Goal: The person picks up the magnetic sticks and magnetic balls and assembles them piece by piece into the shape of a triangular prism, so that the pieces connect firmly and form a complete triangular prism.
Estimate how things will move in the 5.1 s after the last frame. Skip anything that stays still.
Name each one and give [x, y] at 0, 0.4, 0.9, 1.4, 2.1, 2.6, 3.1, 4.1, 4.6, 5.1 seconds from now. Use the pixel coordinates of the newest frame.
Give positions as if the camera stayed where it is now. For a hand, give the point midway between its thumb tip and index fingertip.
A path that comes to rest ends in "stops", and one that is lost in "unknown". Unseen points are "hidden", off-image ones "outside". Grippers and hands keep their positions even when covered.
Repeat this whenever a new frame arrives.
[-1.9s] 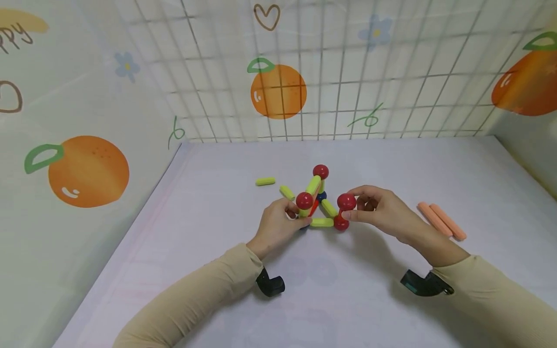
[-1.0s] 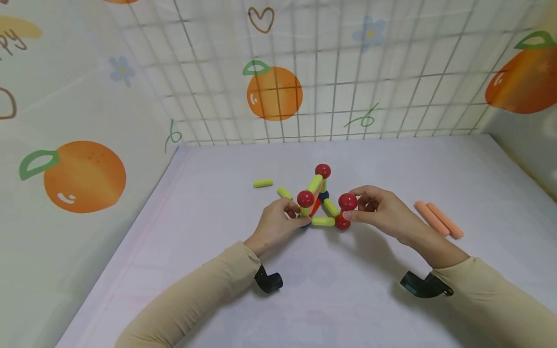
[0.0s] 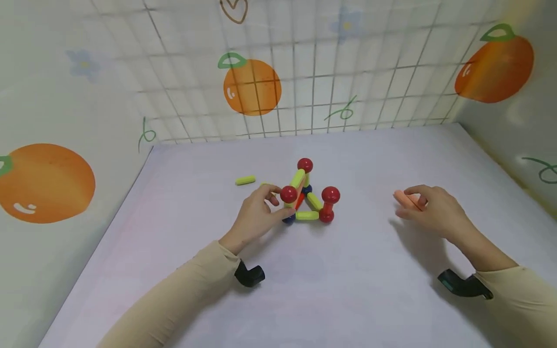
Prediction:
long orange magnetic stick: [415, 198] [415, 198] [422, 206] [423, 197] [355, 202] [313, 216] [311, 213] [309, 210] stops
right hand: [396, 202] [426, 216] [426, 218] [426, 209] [363, 216] [324, 228] [321, 226] [321, 226] [326, 219] [323, 216]

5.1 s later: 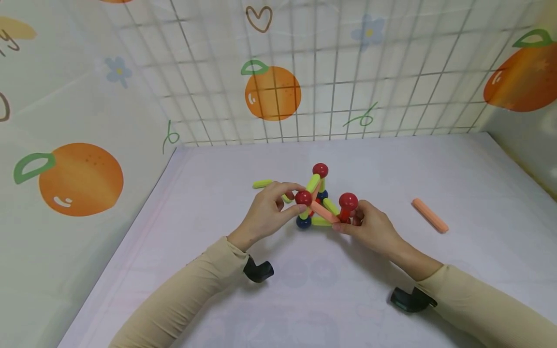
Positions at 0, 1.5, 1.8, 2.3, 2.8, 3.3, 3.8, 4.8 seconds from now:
short yellow-green magnetic stick: [262, 184] [262, 184] [262, 184] [262, 184] [262, 184] [264, 183] [299, 172] [329, 198]
left hand: [304, 200] [304, 201] [304, 200] [282, 195] [256, 186] [257, 188] [291, 179] [320, 201]
right hand: [340, 222] [344, 203] stops

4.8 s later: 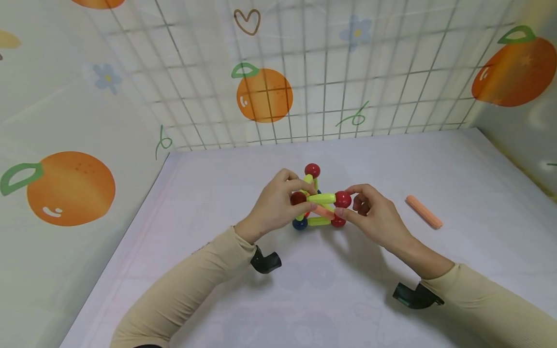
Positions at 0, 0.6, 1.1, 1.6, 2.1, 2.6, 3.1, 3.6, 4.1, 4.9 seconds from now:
magnetic stick and ball structure: [319, 200] [318, 200] [319, 200] [319, 200] [318, 200] [325, 195] [332, 192] [333, 192] [320, 187] [318, 186]
long orange magnetic stick: [322, 211] [322, 211] [322, 211] [322, 211] [322, 211] [321, 206] [320, 201] [315, 194] [310, 187] [308, 181]
long orange magnetic stick: [424, 212] [424, 212] [424, 212] [424, 212] [424, 212] [423, 211] [422, 210] [383, 200] [349, 201] [322, 198]
short yellow-green magnetic stick: [321, 198] [320, 200] [321, 200] [321, 199] [320, 199] [319, 194] [319, 185] [318, 181] [307, 173] [305, 172]
left hand: [314, 201] [312, 203] [315, 203] [314, 202] [306, 195] [312, 185] [312, 165] [327, 200] [298, 189] [293, 188]
right hand: [339, 203] [339, 203] [340, 203] [340, 204] [342, 206] [379, 205] [424, 219] [385, 207] [350, 209] [326, 207]

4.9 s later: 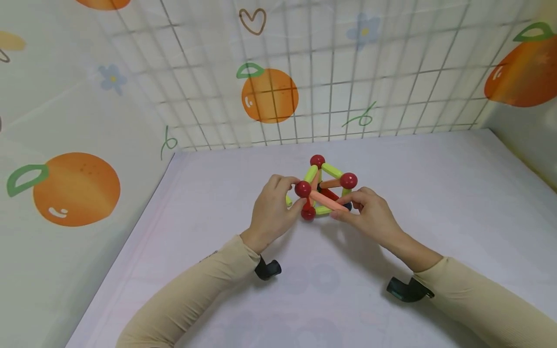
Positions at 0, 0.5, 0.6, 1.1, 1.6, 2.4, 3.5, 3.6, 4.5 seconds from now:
left hand: [299, 191] [303, 192] [303, 191] [303, 191] [304, 192] [307, 193] [301, 185] [299, 185] [278, 194]
right hand: [332, 211] [341, 211] [343, 211] [346, 205] [342, 203] [344, 198] [340, 187] stops

